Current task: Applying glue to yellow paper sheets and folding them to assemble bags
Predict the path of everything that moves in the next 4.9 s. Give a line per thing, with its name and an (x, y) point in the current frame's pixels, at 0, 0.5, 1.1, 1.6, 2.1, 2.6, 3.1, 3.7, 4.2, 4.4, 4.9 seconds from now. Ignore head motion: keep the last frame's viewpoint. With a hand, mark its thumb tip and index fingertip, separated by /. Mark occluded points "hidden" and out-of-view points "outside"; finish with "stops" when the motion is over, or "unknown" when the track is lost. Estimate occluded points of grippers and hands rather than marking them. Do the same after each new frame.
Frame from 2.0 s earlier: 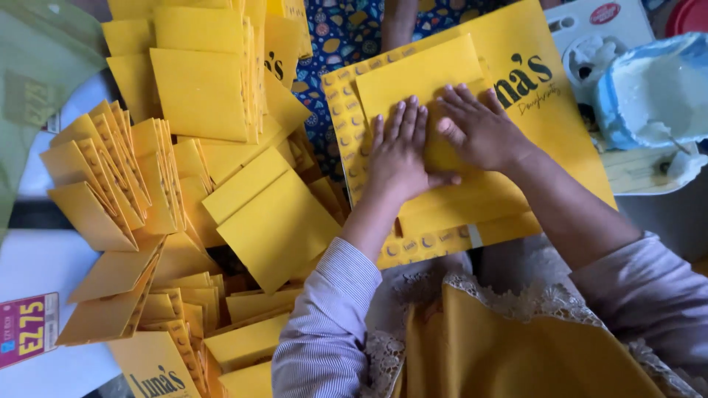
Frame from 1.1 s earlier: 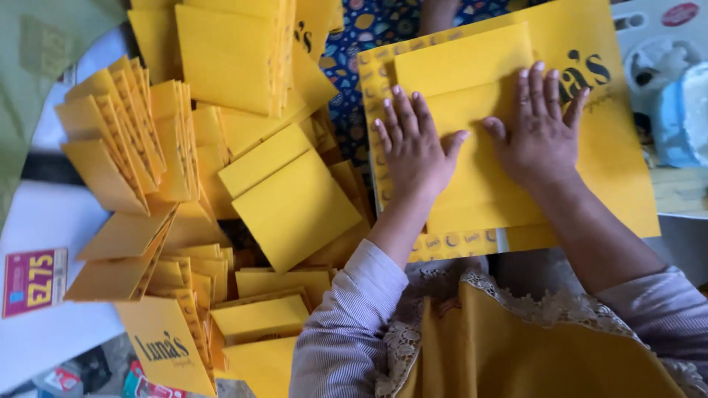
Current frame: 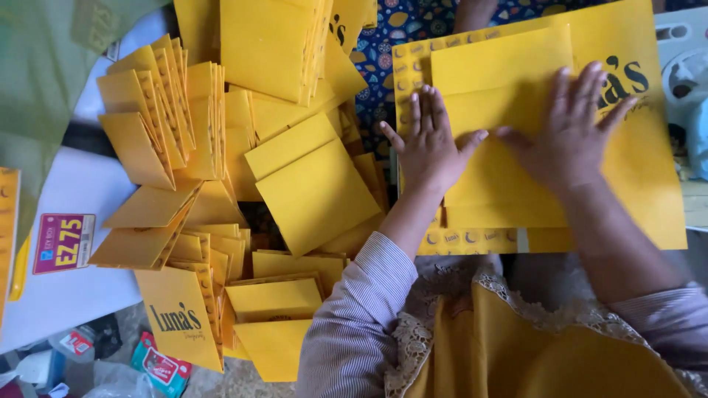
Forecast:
folded yellow paper bag: (503, 119) (502, 118) (500, 121) (498, 122) (505, 118) (409, 139) (275, 157) stops
yellow paper bag with white inner flaps: hidden hidden hidden hidden hidden (502, 159) (525, 147) (526, 148) (522, 121) (527, 120) (546, 124)
left hand: (482, 128)/(434, 92) (478, 124)/(432, 90) (453, 127)/(433, 93) (454, 129)/(433, 95) (463, 133)/(436, 95) (357, 182)/(323, 146) (373, 163)/(341, 133) (464, 183)/(463, 143) (467, 165)/(460, 132) (476, 145)/(476, 131) (475, 106)/(479, 97)
right hand: (498, 129)/(570, 71) (545, 128)/(598, 89) (565, 114)/(609, 84) (531, 131)/(613, 79) (538, 134)/(587, 92) (527, 153)/(523, 111) (568, 142)/(581, 110) (538, 93)/(552, 44) (549, 70)/(553, 62) (557, 85)/(565, 68) (599, 76)/(609, 39)

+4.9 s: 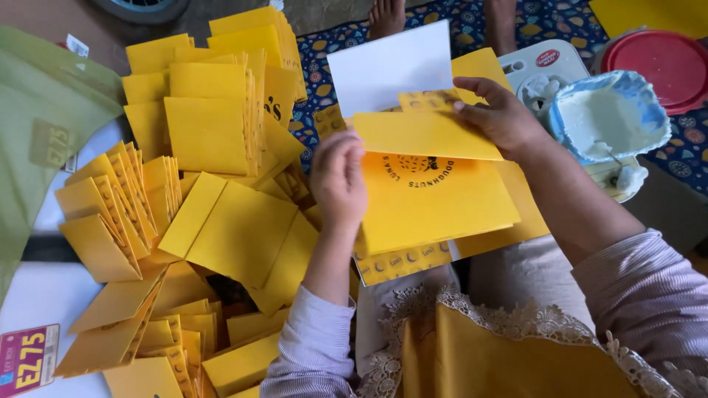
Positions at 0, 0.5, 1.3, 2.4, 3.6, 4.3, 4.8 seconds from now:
yellow paper bag with white inner flaps: (426, 149) (420, 114) (420, 177) (430, 186) (444, 167) (441, 161) (425, 167)
grey cardboard insert: hidden hidden hidden hidden hidden (623, 234) (555, 160)
left hand: (359, 146)/(362, 139) (437, 191)/(426, 153) (413, 229)/(407, 217) (410, 173)/(386, 136) (419, 222)/(401, 183) (436, 242)/(407, 186) (440, 246)/(400, 176)
right hand: (460, 108)/(462, 81) (449, 170)/(466, 146) (472, 232)/(469, 214) (417, 155)/(415, 138) (573, 211)/(555, 200) (655, 232)/(651, 224) (595, 240)/(590, 228)

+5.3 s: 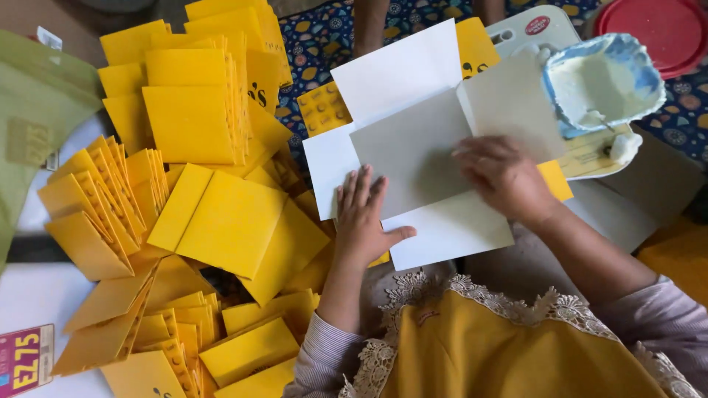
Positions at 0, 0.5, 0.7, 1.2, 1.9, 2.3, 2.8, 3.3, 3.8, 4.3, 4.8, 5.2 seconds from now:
yellow paper bag with white inner flaps: (412, 155) (422, 155) (421, 156) (421, 153) (420, 148) (423, 149) (419, 150) (429, 152) stops
grey cardboard insert: (414, 153) (422, 154) (421, 156) (421, 152) (420, 147) (423, 148) (419, 147) (429, 148) stops
glue applicator stick: (604, 123) (604, 123) (604, 123) (604, 123) (604, 123) (604, 123) (604, 123) (604, 123) (604, 123) (629, 120) (622, 99) (634, 99)
left hand: (419, 234)/(384, 177) (396, 206)/(385, 177) (377, 195)/(384, 177) (381, 197)/(379, 173) (384, 198)/(387, 181) (397, 193)/(410, 173) (441, 197)/(426, 169) (444, 191)/(428, 170) (447, 196)/(433, 168) stops
right hand: (463, 170)/(460, 165) (474, 168)/(469, 150) (475, 171)/(471, 151) (476, 168)/(472, 148) (473, 164)/(470, 144) (478, 164)/(474, 146) (472, 162)/(468, 146) (517, 175)/(521, 154) (590, 178)/(590, 167) (621, 137)/(635, 114) (643, 88)/(649, 76) (678, 84)/(687, 83)

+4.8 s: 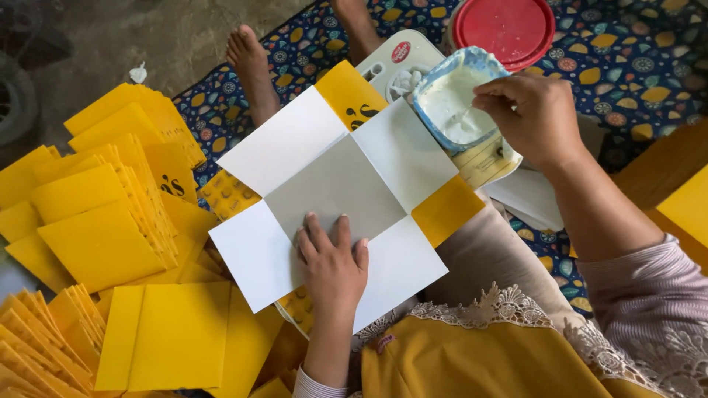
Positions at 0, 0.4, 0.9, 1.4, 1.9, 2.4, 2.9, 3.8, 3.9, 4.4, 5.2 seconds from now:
glue applicator stick: (469, 111) (479, 108) (468, 125) (373, 153) (351, 159) (364, 177) (341, 185) (339, 159) (336, 159) (392, 200) (290, 184)
left hand: (362, 239)/(341, 219) (362, 239)/(341, 217) (361, 238)/(339, 217) (360, 236)/(338, 214) (356, 235)/(334, 214) (343, 236)/(333, 217) (327, 243)/(320, 228) (327, 242)/(322, 222) stops
right hand: (482, 97)/(482, 86) (506, 88)/(513, 85) (483, 113)/(491, 111) (377, 146)/(381, 143) (345, 148)/(349, 146) (362, 161)/(363, 160) (346, 180)/(341, 183) (338, 151)/(337, 154) (336, 148)/(340, 157) (399, 191)/(394, 192) (291, 181)/(292, 177)

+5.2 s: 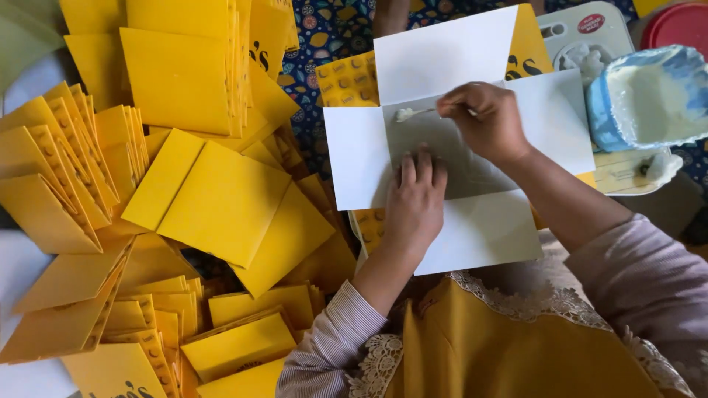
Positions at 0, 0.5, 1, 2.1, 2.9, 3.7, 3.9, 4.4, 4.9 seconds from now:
glue applicator stick: (416, 113) (441, 115) (446, 115) (437, 180) (426, 174) (441, 174) (429, 159) (432, 146) (452, 174)
left hand: (433, 185)/(438, 158) (433, 179)/(431, 158) (408, 160)/(425, 144) (386, 148)/(411, 130) (393, 161)/(408, 125) (394, 158)/(393, 103) stops
right hand: (436, 108)/(442, 104) (458, 105)/(456, 105) (467, 99)/(466, 98) (453, 169)/(452, 170) (445, 208)/(444, 207) (471, 163)/(465, 160) (447, 128)/(450, 134) (467, 128)/(456, 125) (474, 162)/(474, 156)

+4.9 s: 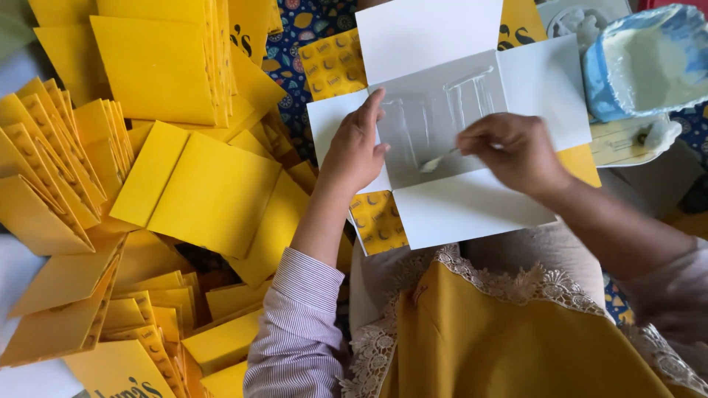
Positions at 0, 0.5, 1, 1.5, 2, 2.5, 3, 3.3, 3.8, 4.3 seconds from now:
yellow paper bag with white inner flaps: (440, 122) (443, 122) (442, 118) (449, 117) stops
grey cardboard insert: (440, 121) (443, 121) (442, 117) (451, 117) (454, 118) (454, 120) (457, 118) (453, 118) stops
glue applicator stick: (442, 158) (457, 136) (448, 117) (694, 87) (666, 106) stops
right hand: (465, 144)/(464, 138) (481, 117)/(483, 112) (481, 123)/(480, 120) (677, 125)/(686, 126) (634, 148)/(651, 144) (656, 135)/(691, 103) (578, 168)/(586, 161) (526, 154)/(534, 138) (527, 156)/(529, 145) (529, 152)/(528, 143)

